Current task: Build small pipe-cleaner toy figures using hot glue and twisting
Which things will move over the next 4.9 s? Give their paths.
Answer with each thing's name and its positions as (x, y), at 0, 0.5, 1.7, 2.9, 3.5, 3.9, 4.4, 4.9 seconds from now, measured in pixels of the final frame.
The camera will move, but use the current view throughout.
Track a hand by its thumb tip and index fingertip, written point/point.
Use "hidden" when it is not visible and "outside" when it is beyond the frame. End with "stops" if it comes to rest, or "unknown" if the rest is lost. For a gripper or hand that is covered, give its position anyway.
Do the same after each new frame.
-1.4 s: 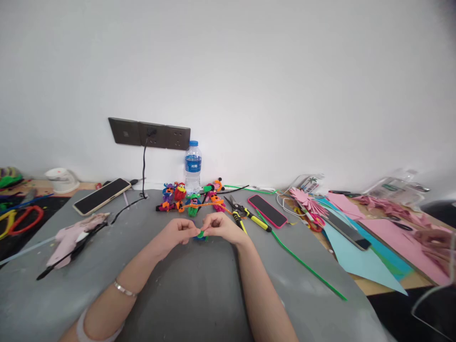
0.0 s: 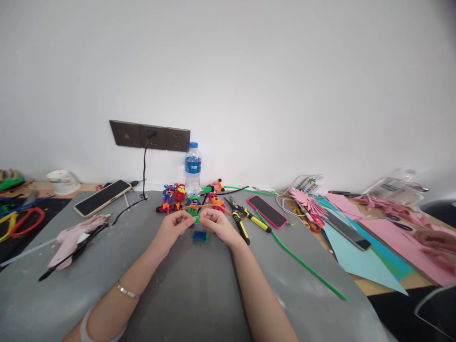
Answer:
left hand: (196, 217)/(191, 223) (192, 211)/(192, 218) (188, 212)/(184, 215) (185, 208)/(182, 220) (197, 218)/(193, 226) (196, 217)/(191, 225) stops
right hand: (200, 219)/(203, 222) (202, 218)/(204, 222) (206, 212)/(209, 217) (205, 214)/(206, 217) (201, 219)/(202, 223) stops

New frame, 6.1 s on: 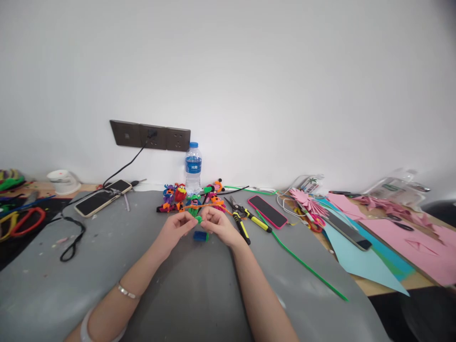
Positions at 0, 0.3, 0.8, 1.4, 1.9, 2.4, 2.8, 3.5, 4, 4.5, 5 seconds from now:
right hand: (201, 223)/(205, 221) (201, 223)/(204, 220) (200, 222)/(205, 220) (200, 222)/(205, 220) (200, 224)/(205, 223) (200, 223)/(203, 221) (200, 223)/(204, 221) (200, 221)/(202, 218) (199, 220)/(199, 218) (204, 212)/(199, 211) (200, 215)/(199, 217)

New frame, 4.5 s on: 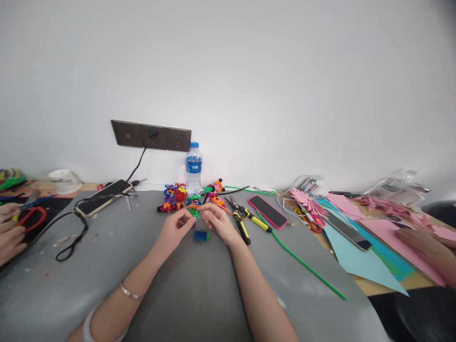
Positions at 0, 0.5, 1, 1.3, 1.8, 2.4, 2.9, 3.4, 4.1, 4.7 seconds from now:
pink hot glue gun: hidden (70, 240) (70, 240) (70, 240) (70, 240) (82, 232) (83, 221) (192, 200) (222, 229) (221, 228)
left hand: (195, 218)/(191, 225) (196, 220)/(193, 226) (198, 221)/(196, 222) (196, 215)/(192, 218) (195, 215)/(193, 217) (189, 206)/(186, 208) (186, 205)/(184, 207) unknown
right hand: (204, 211)/(199, 211) (200, 214)/(200, 217) (200, 215)/(204, 218) (216, 202)/(208, 213) (8, 297)/(10, 282) (52, 267)/(67, 246) (71, 250)/(97, 219) (182, 219)/(183, 223) (217, 240)/(208, 232) (214, 241)/(205, 235)

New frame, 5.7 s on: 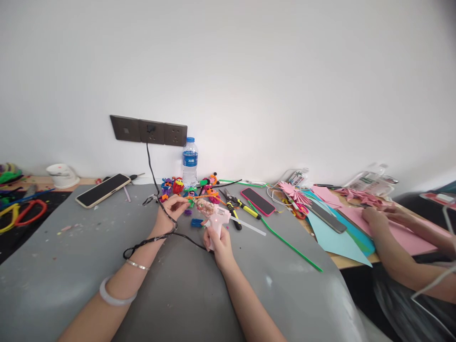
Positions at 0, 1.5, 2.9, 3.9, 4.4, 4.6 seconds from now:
pink hot glue gun: (217, 218) (215, 218) (106, 199) (87, 233) stops
right hand: (209, 226)/(202, 225) (207, 226)/(201, 225) (92, 227)/(115, 210) (159, 190)/(152, 191) (196, 196)/(196, 200) (196, 198)/(195, 201)

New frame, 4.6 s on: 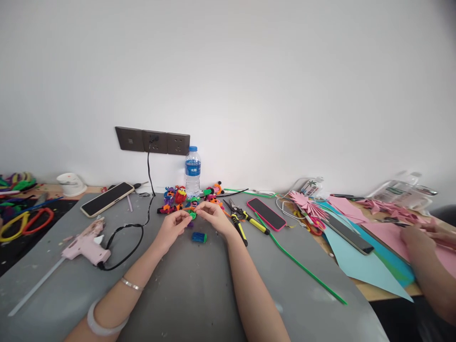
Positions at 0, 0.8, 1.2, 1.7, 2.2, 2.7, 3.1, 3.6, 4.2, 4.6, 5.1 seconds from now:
green and orange pipe-cleaner piece: (193, 215) (191, 215) (190, 215) (191, 215) (192, 213) (190, 213) (191, 214) (192, 217) (194, 221) (194, 224) (195, 228)
left hand: (193, 217)/(189, 221) (191, 214)/(188, 219) (191, 214)/(186, 221) (191, 217)/(187, 222) (190, 214)/(186, 220) (186, 210)/(185, 216) (189, 212)/(187, 219) (191, 216)/(187, 224) (194, 220)/(188, 228) (195, 223)/(185, 230) (195, 226)/(185, 233)
right hand: (197, 211)/(196, 213) (195, 216)/(196, 217) (194, 216)/(195, 218) (194, 216)/(195, 218) (199, 208)/(201, 209) (193, 210)/(195, 211) (195, 210)/(196, 213) (196, 214)/(198, 216) (196, 218)/(199, 219) (196, 221)/(198, 222) (196, 224)/(199, 225)

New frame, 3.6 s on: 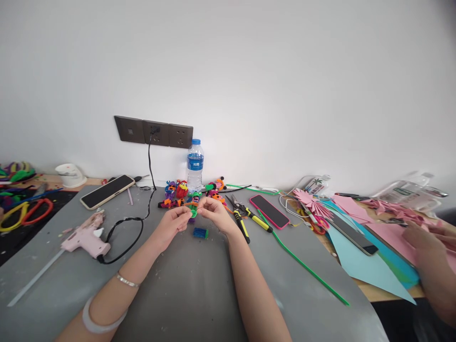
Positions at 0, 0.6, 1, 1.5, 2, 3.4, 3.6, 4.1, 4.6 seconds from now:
green and orange pipe-cleaner piece: (194, 213) (195, 217) (195, 220) (196, 224) stops
left hand: (193, 212)/(188, 219) (195, 216)/(189, 223) (197, 219)/(186, 226) (197, 223)/(186, 229) stops
right hand: (197, 210)/(200, 212) (198, 214)/(200, 215) (197, 217)/(200, 218) (198, 220)/(201, 221) (197, 224)/(199, 222) (196, 223)/(196, 218) (196, 224)/(196, 218) (196, 224)/(207, 218) (196, 224)/(207, 218)

